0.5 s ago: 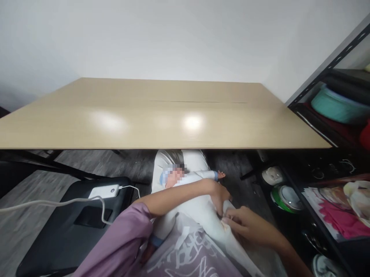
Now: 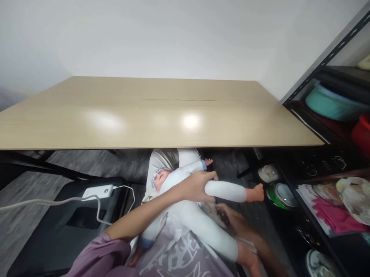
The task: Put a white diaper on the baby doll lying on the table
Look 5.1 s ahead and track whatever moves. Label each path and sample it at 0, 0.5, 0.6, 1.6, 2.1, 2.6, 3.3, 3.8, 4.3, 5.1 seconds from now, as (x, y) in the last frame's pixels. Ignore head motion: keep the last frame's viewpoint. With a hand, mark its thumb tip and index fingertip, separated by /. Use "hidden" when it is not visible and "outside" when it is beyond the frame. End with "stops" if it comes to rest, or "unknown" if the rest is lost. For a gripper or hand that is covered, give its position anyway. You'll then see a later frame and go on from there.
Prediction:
baby doll in white outfit: (188, 202) (180, 204) (181, 203) (181, 207) (182, 207) (179, 210) (174, 220) (198, 180) (194, 153) (188, 112)
white diaper: (215, 215) (207, 172) (189, 160) hidden hidden (186, 157) stops
left hand: (214, 201)/(218, 185) (205, 215)/(210, 195) (207, 221)/(211, 200) (205, 229)/(210, 209) (205, 230)/(210, 210) (204, 232)/(212, 211) (149, 222)/(144, 221) (167, 172)/(161, 157) (168, 141)/(160, 135) (167, 107)/(160, 104)
right hand: (217, 230)/(214, 218) (204, 183)/(208, 184) (203, 181)/(207, 180) unknown

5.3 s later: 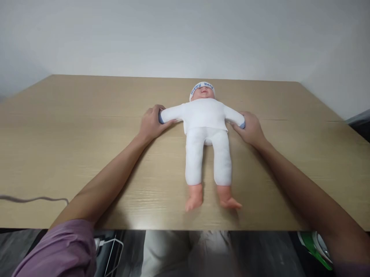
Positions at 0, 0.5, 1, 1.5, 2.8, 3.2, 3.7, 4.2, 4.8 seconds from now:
baby doll in white outfit: (206, 127) (203, 116) (203, 114) (204, 113) (204, 113) (204, 113) (204, 113) (204, 113) (206, 98)
white diaper: (214, 252) (214, 252) (214, 252) (214, 252) (215, 243) (209, 246) (203, 227) (203, 214) (203, 215)
left hand: (176, 121)/(164, 111) (169, 114)/(164, 104) (165, 117)/(158, 105) unknown
right hand: (231, 123)/(234, 117) (236, 117)/(240, 104) (236, 123)/(244, 109) (237, 261)/(234, 251) outside/(225, 244) (232, 262)/(245, 244) (202, 211)/(195, 187) (202, 212)/(194, 188) (194, 187)/(190, 165)

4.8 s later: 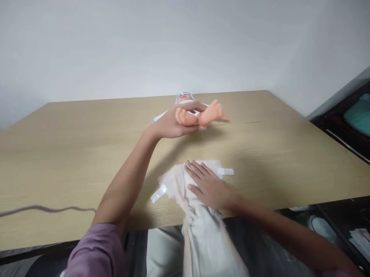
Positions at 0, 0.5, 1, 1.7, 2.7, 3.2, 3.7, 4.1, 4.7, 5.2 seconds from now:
baby doll in white outfit: (190, 112) (190, 108) (186, 119) (187, 124) (189, 136) stops
white diaper: (199, 212) (192, 152) (191, 152) (189, 153) (191, 148) (187, 127) (190, 141) (193, 145) stops
left hand: (205, 129)/(208, 118) (199, 114)/(202, 98) (199, 139)/(204, 126) (168, 165)/(178, 155) (179, 152)/(180, 151) (179, 113)/(176, 116) (177, 124)/(175, 124) (202, 129)/(199, 126) (209, 139)/(204, 130) (208, 141)/(205, 127)
right hand: (189, 186)/(183, 168) (181, 133)/(181, 128) unknown

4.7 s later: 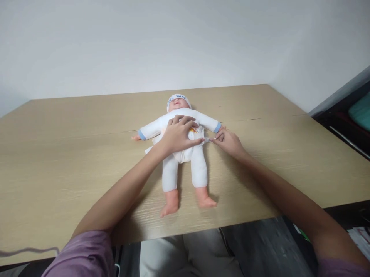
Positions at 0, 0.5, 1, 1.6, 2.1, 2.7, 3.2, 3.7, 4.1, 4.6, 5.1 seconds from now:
white diaper: (186, 148) (186, 147) (183, 147) (178, 146) (179, 146) stops
left hand: (203, 140)/(199, 129) (202, 142)/(199, 126) (188, 136)/(187, 116) (156, 147)/(149, 150) (159, 127)/(154, 136) (168, 123)/(166, 133) (167, 130)/(164, 127) (180, 177)/(182, 175) (183, 161)/(172, 166) (180, 160)/(174, 164) (177, 156)/(166, 149)
right hand: (210, 140)/(217, 140) (205, 127)/(210, 134) (195, 145)/(188, 131) (169, 141)/(167, 139) (163, 136)/(165, 127) (168, 132)/(171, 132) (175, 126)/(174, 125) (189, 170)/(190, 168) (188, 164)/(192, 163) (185, 168)/(188, 161) (193, 157)/(201, 151)

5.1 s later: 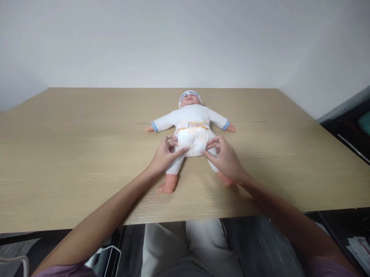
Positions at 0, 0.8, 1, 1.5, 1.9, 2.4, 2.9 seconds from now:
baby doll in white outfit: (192, 129) (192, 129) (192, 129) (193, 127) (193, 131) (262, 247) outside
white diaper: (193, 140) (193, 139) (194, 139) (193, 139) (195, 142) (290, 270) outside
left hand: (188, 149)/(177, 142) (189, 146)/(184, 150) (187, 147)/(183, 144) (173, 128)/(169, 120) (174, 125)/(168, 122) (188, 245)/(173, 228) outside
right hand: (203, 151)/(210, 146) (202, 148)/(205, 150) (204, 149)/(205, 149) (215, 126)/(215, 118) (210, 125)/(214, 123) (248, 180)/(239, 164) (232, 268)/(223, 246)

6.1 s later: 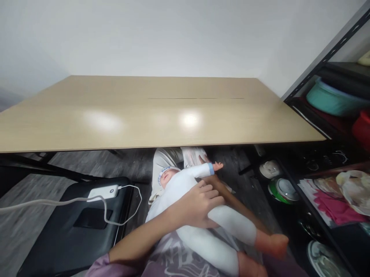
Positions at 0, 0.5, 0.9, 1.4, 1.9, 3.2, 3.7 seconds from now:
baby doll in white outfit: (194, 204) (192, 204) (190, 205) (190, 206) (187, 210) (189, 139) (185, 113)
left hand: (220, 225)/(219, 205) (219, 228)/(219, 207) (219, 229)/(220, 209) (220, 225)/(222, 209) (160, 210)/(156, 203) (165, 129)/(159, 127) (167, 106)/(159, 106)

